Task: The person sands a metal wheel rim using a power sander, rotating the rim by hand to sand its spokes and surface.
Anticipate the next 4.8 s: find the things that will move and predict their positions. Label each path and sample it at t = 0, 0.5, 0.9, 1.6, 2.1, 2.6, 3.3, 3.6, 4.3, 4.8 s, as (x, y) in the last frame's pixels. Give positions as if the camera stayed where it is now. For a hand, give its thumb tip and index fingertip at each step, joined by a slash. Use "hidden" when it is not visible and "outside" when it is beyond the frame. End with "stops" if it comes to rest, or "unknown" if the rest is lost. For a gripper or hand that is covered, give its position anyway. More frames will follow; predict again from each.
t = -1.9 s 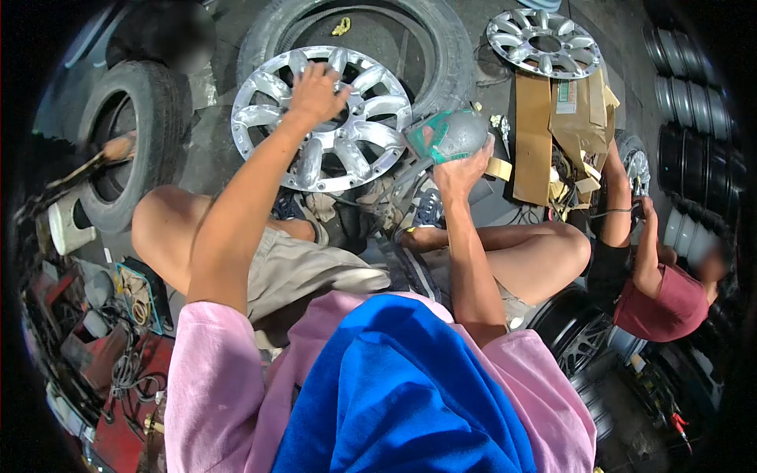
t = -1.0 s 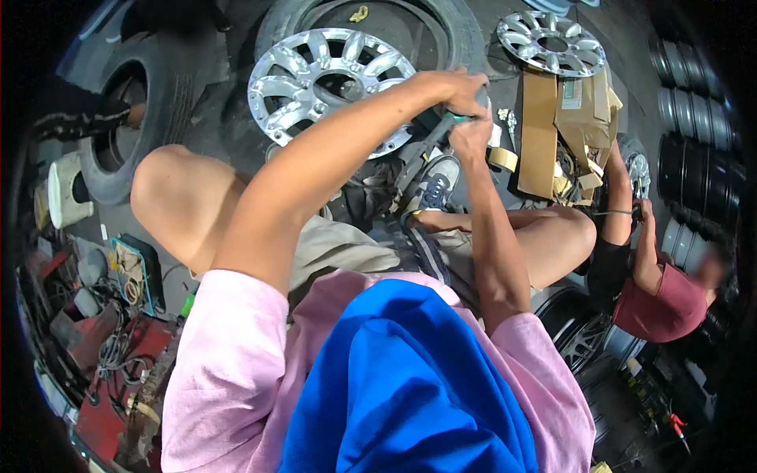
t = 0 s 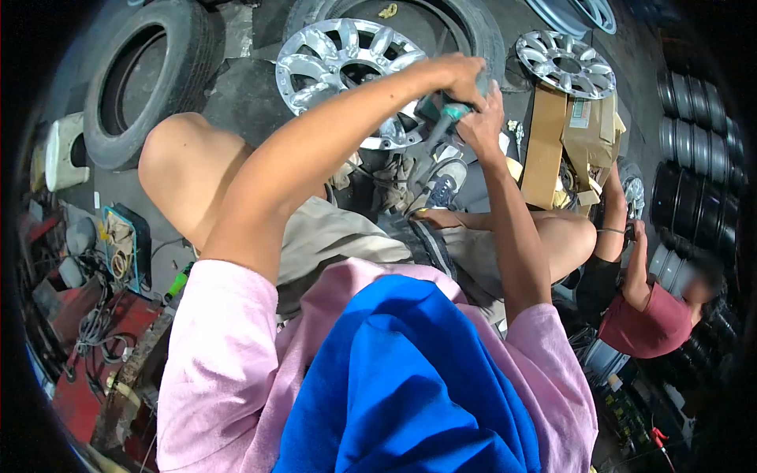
teal and gray power sander: (464, 95) (463, 92) (474, 121) (476, 144) (455, 122) (446, 128) (422, 105) (447, 150) (437, 136) (411, 92)
left hand: (483, 110)/(480, 67) (483, 100)/(481, 63) (450, 93)/(443, 85) (365, 152)/(401, 108) (469, 127)/(470, 84) (439, 154)/(447, 94) (416, 133)/(418, 77) (455, 159)/(461, 112) outside outside
right hand: (455, 103)/(460, 89) (445, 101)/(461, 87) (463, 114)/(491, 114) (460, 138)/(486, 135) (433, 126)/(471, 109) (420, 133)/(454, 107) (415, 117)/(435, 90) (425, 152)/(454, 133) (431, 119)/(445, 121) (404, 82)/(435, 103)

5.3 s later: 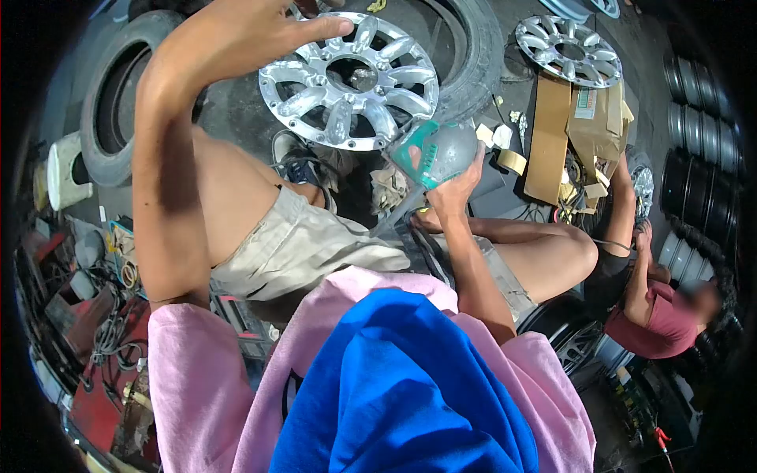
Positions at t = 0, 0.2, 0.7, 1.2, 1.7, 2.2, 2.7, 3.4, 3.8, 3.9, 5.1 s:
teal and gray power sander: (435, 151) (431, 137) (427, 142) (382, 73) (435, 161) (432, 144) (412, 139) (448, 147) (432, 148) (436, 146) (463, 127)
left hand: (344, 23)/(330, 1) (337, 20)/(320, 1) (308, 17)/outside (306, 14)/(286, 2) (328, 27)/(304, 7) (339, 34)/(327, 15) (333, 38)/(315, 6) (339, 36)/(331, 22) (342, 37)/(331, 22) (354, 40)/(344, 24) (364, 153)/(358, 140)
right hand: (413, 151)/(440, 137) (408, 135)/(434, 122) (401, 144)/(432, 121) (370, 80)/(394, 53) (417, 157)/(448, 146) (408, 146)/(443, 131) (401, 142)/(430, 113) (428, 148)/(453, 140) (415, 151)/(450, 129) (417, 150)/(451, 129) (447, 122)/(470, 117)

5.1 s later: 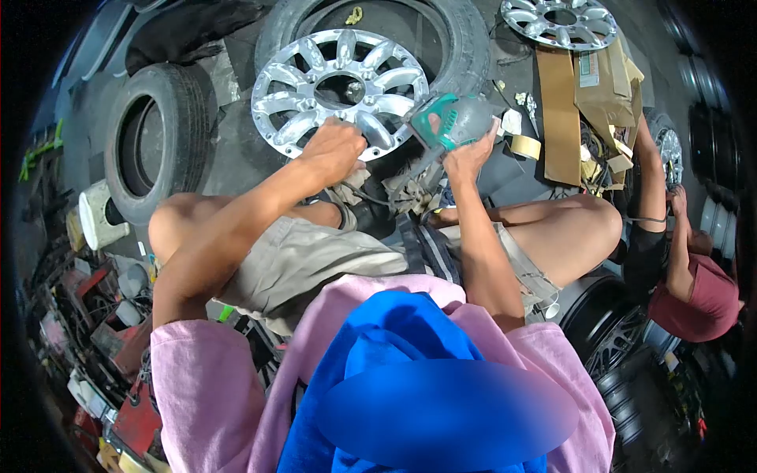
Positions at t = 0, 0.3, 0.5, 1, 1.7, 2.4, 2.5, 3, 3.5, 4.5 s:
teal and gray power sander: (451, 122) (429, 141) (413, 141) (413, 142) (386, 117) (337, 86) (329, 80) (326, 96) (375, 114) (382, 151)
left hand: (359, 166)/(351, 155) (333, 165)/(333, 154) (324, 149)/(324, 136) (287, 165)/(288, 109) (351, 97)/(340, 82) (345, 114)/(331, 61) (340, 110)/(325, 59) (339, 124)/(323, 71) (381, 151)/(378, 79) (404, 179)/(424, 133)
right hand: (431, 120)/(457, 109) (411, 143)/(437, 128) (390, 149)/(415, 127) (394, 149)/(421, 123) (373, 130)/(396, 93) (346, 99)/(346, 72) (343, 92)/(342, 66) (342, 106)/(342, 80) (366, 126)/(378, 93) (380, 153)/(398, 130)

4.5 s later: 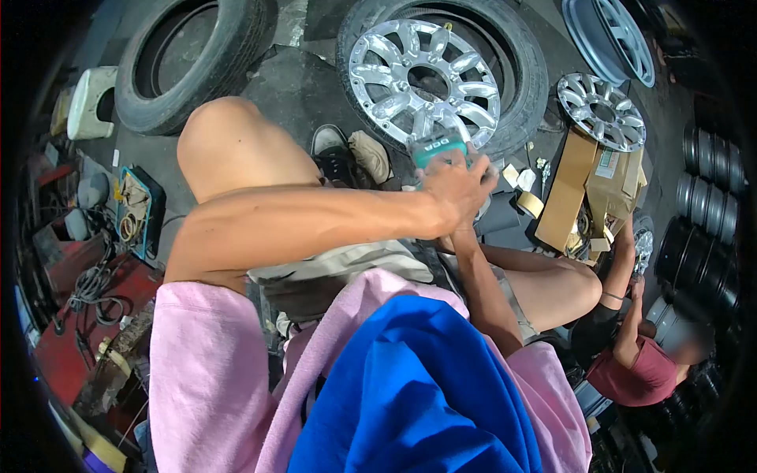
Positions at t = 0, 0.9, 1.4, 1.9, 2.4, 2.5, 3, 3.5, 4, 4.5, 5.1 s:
teal and gray power sander: (445, 163) (450, 160) (444, 108) (449, 134) (453, 166) (456, 173) (448, 159) (447, 161) (475, 113) (461, 112) (460, 137)
left hand: (454, 196)/(492, 166) (465, 191)/(494, 162) (440, 134)/(456, 79) (438, 162)/(472, 113) (443, 199)/(485, 170) (451, 211)/(492, 183) (448, 195)/(483, 168) (461, 196)/(493, 166) (463, 134)/(494, 94) (461, 135)/(490, 84) (448, 153)/(486, 110)
right hand: (441, 163)/(464, 152) (445, 170)/(470, 151) (437, 123)/(459, 95) (445, 144)/(461, 119) (448, 175)/(471, 163) (454, 180)/(476, 168) (443, 167)/(469, 157) (441, 171)/(477, 153) (453, 121)/(490, 85) (451, 120)/(471, 96) (451, 139)/(470, 119)

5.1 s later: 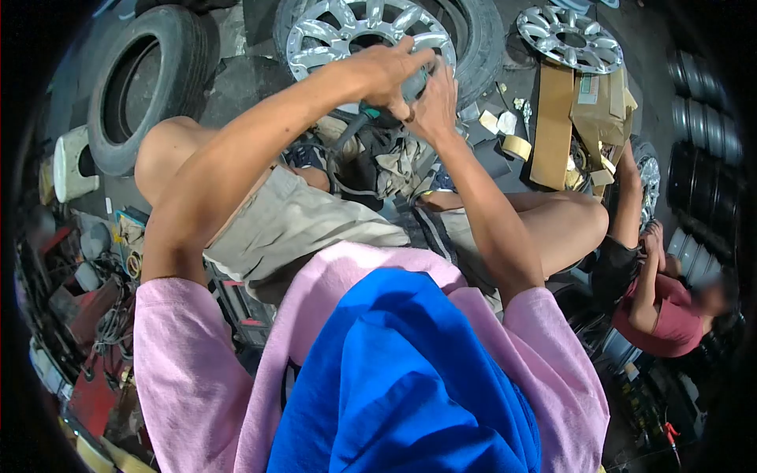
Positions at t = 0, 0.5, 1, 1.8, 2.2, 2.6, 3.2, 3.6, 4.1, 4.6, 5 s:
teal and gray power sander: (405, 90) (394, 72) (397, 76) (379, 69) (395, 126) (402, 123) (390, 64) (401, 42) (394, 42) (386, 39) (383, 39)
left hand: (395, 108)/(423, 54) (393, 90)/(416, 41) (381, 94)/(425, 54) (372, 92)/(400, 38) (384, 146)/(424, 94) (412, 154)/(439, 125) (387, 79)/(401, 30) (404, 51)/(418, 9) (397, 45)/(409, 7) (394, 32)/(385, 5) (385, 30)/outside
right hand: (398, 94)/(412, 69) (390, 81)/(408, 61) (388, 79)/(421, 58) (372, 84)/(397, 56) (378, 126)/(408, 95) (400, 138)/(425, 114) (379, 77)/(394, 43) (383, 53)/(419, 36) (374, 56)/(412, 34) (371, 54)/(406, 25) (371, 55)/(399, 23)

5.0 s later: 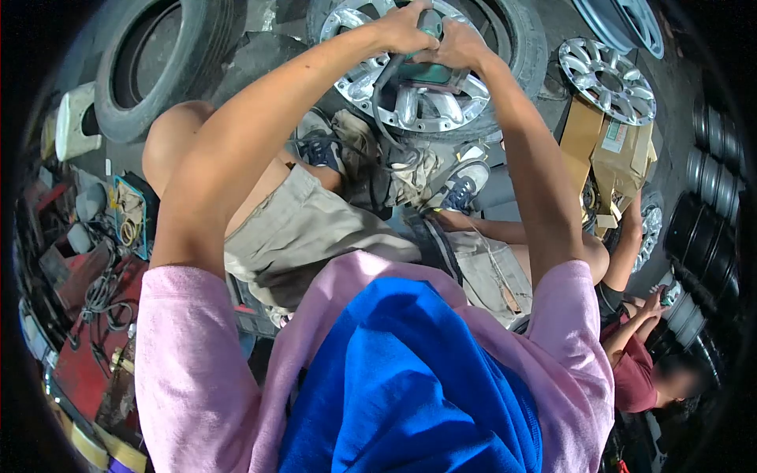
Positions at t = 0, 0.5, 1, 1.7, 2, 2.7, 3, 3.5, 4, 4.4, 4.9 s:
teal and gray power sander: (427, 50) (421, 51) (427, 54) (436, 57) (442, 81) (443, 55) (421, 56) (418, 55) (419, 71) (414, 67) (428, 68)
left hand: (433, 42)/outside (428, 53)/(414, 8) (439, 60)/(429, 8) (442, 72)/(453, 19) (444, 99)/(462, 44) (457, 77)/(440, 11) (430, 74)/(411, 21) (432, 76)/(411, 21) (427, 95)/(412, 38) (419, 91)/(417, 37) (430, 94)/(436, 30)
right hand: (411, 64)/(446, 33) (404, 70)/(438, 34) (416, 70)/(445, 27) (417, 75)/(452, 41) (422, 100)/(456, 53) (437, 77)/(466, 39) (415, 76)/(442, 41) (408, 75)/(435, 31) (409, 99)/(434, 63) (404, 100)/(436, 58) (414, 88)/(443, 61)

